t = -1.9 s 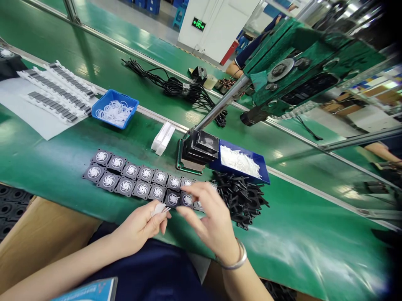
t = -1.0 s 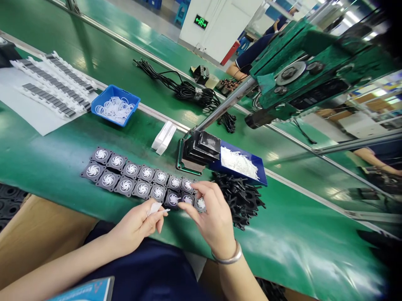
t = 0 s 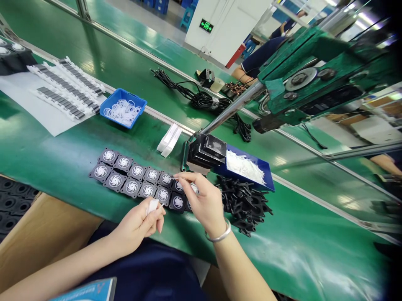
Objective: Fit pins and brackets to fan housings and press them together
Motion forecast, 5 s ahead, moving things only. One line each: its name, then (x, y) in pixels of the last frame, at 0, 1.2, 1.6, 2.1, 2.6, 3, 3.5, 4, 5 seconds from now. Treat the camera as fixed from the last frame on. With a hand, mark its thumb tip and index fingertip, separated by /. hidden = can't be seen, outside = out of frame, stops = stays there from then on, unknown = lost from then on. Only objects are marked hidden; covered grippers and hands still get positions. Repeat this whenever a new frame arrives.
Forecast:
bunch of white pins: (153, 206) (149, 202) (151, 204) (149, 210) (136, 201) (124, 194) (133, 198) (137, 201) (132, 201)
left hand: (161, 207)/(162, 215) (155, 203)/(160, 209) (157, 208)/(160, 214) (154, 211)/(150, 226) (140, 204)/(140, 216) (131, 194)/(132, 209) (138, 200)/(142, 210) (141, 203)/(141, 216) (137, 201)/(143, 209)
right hand: (183, 182)/(178, 179) (176, 193)/(169, 191) (167, 197)/(172, 191) (151, 211)/(160, 214) (143, 199)/(144, 203) (161, 172)/(157, 173) (157, 174)/(154, 175) (142, 203)/(141, 201) (145, 195)/(154, 176)

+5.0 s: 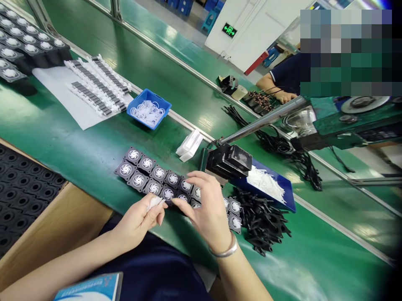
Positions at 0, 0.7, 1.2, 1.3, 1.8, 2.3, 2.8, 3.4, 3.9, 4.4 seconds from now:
bunch of white pins: (155, 202) (142, 195) (143, 196) (144, 196) (137, 194) (136, 197) (127, 192) (123, 192) (127, 188) (128, 192)
left hand: (162, 204)/(165, 212) (148, 196)/(154, 202) (149, 197)/(155, 204) (149, 199)/(155, 205) (142, 195)/(150, 199) (143, 197)/(150, 205) (133, 194)/(141, 203) (130, 192)/(139, 197) (132, 188)/(141, 195) (132, 192)/(139, 202)
right hand: (171, 199)/(182, 182) (170, 168)/(165, 168) (162, 170)/(168, 167) (167, 172)/(173, 162) (167, 183)/(162, 181) (154, 189)/(165, 174) (146, 181)/(150, 187) (152, 159)/(148, 157) (143, 162)/(148, 153) (138, 184)/(139, 190)

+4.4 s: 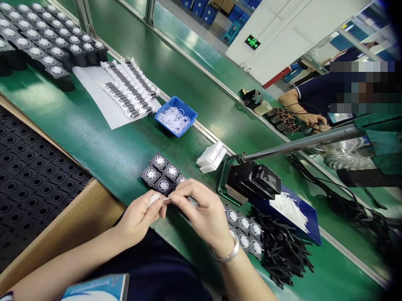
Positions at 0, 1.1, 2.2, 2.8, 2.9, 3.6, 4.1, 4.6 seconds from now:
bunch of white pins: (155, 198) (151, 196) (137, 194) (135, 183) (134, 183) (136, 187) (138, 187) (161, 216)
left hand: (161, 200)/(164, 211) (156, 198)/(162, 207) (144, 192)/(152, 203) (142, 183)/(149, 191) (142, 182)/(149, 192) (143, 187)/(152, 193) (144, 188)/(152, 195) (167, 219)/(156, 236)
right hand: (172, 194)/(173, 201) (174, 188)/(179, 179) (155, 190)/(160, 198) (164, 155)/(162, 156) (160, 157)/(164, 159) (162, 168)/(160, 170) (145, 173)/(159, 176) (160, 226)/(154, 211)

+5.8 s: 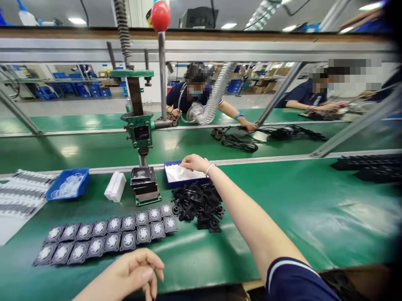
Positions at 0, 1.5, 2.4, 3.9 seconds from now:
black fan housing with white impeller: (170, 224) (170, 224) (161, 250) (154, 251)
black plastic bracket: hidden hidden (175, 244) (159, 246)
double row of fan housings: (107, 237) (85, 231) (70, 237) (70, 237)
left hand: (155, 270)/(164, 272) (68, 250)/(68, 218) (162, 259)/(162, 235) (164, 259)/(159, 231)
right hand: (180, 164)/(186, 168) (171, 209)/(174, 200) (177, 241)/(174, 230) (158, 252)/(158, 244)

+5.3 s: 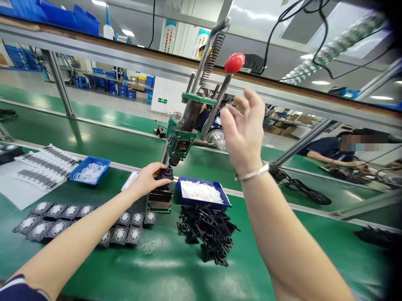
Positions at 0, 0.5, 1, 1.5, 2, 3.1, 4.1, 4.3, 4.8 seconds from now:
black fan housing with white impeller: (163, 176) (164, 173) (164, 173) (175, 210) (269, 245) (299, 246) stops
black fan housing with white impeller: (150, 218) (150, 218) (150, 218) hidden hidden (168, 258) (162, 256) (160, 256) (159, 200)
black plastic bracket: (168, 173) (170, 171) (169, 171) (185, 210) (277, 242) (307, 244) stops
black plastic bracket: hidden hidden hidden hidden hidden (181, 259) (171, 250) (170, 251) (167, 200)
press lever with red knob: (234, 64) (297, 138) (285, 146) (242, 61) hidden hidden hidden hidden hidden
left hand: (172, 178)/(167, 169) (172, 177)/(169, 168) (172, 176)/(167, 167) (181, 214)/(180, 197) (152, 221)/(158, 213) (168, 269)/(168, 241) (169, 270)/(170, 242) (169, 270)/(171, 243) (170, 210)/(168, 195)
right hand: (221, 111)/(241, 85) (231, 137)/(301, 108) (224, 141)/(262, 104) (175, 221)/(189, 196) (268, 235)/(283, 241) (180, 272)/(175, 266) (169, 261)/(170, 252) (168, 262)/(169, 253) (203, 193)/(206, 180)

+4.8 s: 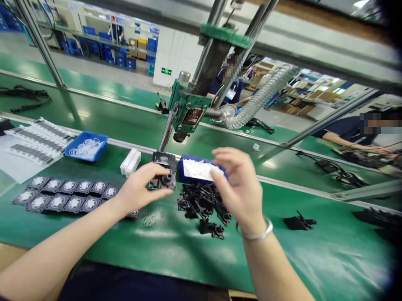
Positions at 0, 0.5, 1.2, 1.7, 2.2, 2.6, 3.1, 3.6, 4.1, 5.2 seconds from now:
black fan housing with white impeller: (158, 181) (166, 151) (168, 151) (179, 172) (282, 216) (300, 217) (326, 224) stops
black plastic bracket: (167, 181) (174, 148) (175, 148) (190, 171) (289, 214) (311, 216) (336, 223) stops
left hand: (170, 191)/(169, 175) (176, 155)/(172, 147) (175, 156)/(170, 145) (185, 175)/(181, 158) (182, 168)/(177, 145) (167, 169)/(174, 154) (167, 171)/(176, 156) (164, 170)/(175, 156) (164, 172)/(175, 156) (165, 174)/(174, 157)

